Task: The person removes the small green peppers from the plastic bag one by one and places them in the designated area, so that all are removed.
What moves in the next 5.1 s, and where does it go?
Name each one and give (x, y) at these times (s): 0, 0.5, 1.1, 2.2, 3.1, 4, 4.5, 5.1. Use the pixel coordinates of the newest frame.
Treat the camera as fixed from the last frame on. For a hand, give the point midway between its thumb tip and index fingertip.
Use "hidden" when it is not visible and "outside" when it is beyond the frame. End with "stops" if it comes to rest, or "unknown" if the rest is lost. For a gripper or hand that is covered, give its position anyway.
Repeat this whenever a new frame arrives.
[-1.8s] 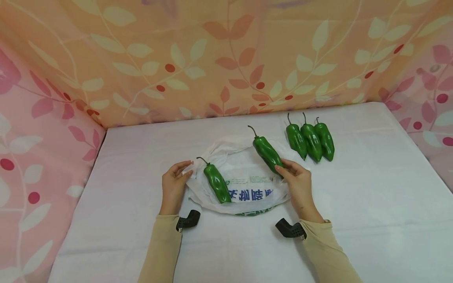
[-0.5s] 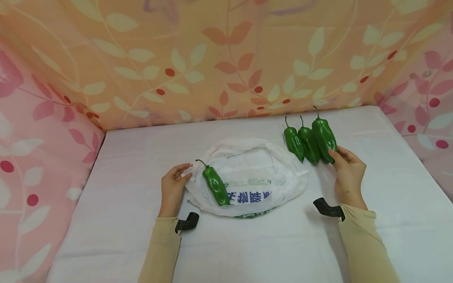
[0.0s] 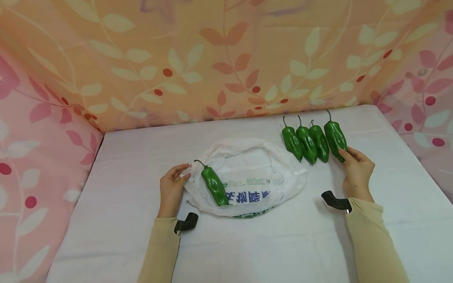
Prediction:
right hand: (343, 147) (340, 146) (338, 146) (336, 140) (296, 149) (236, 176) (217, 191) (222, 189)

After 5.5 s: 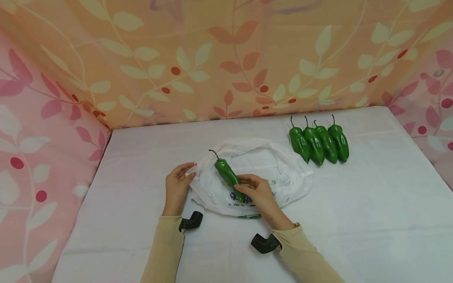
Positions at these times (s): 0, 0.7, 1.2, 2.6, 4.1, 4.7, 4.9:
green pepper: (229, 178) (242, 170) (252, 166) (281, 156) (323, 146) (339, 145) (344, 145)
right hand: (234, 183) (248, 176) (259, 171) (288, 161) (329, 152) (347, 151) (350, 150)

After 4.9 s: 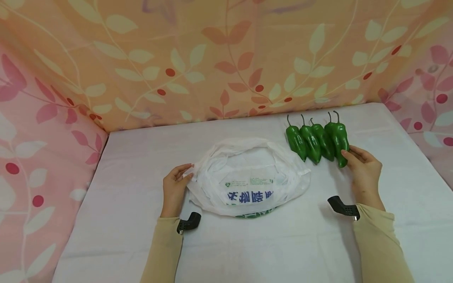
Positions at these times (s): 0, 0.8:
green pepper: (340, 143) (352, 142)
right hand: (346, 148) (359, 145)

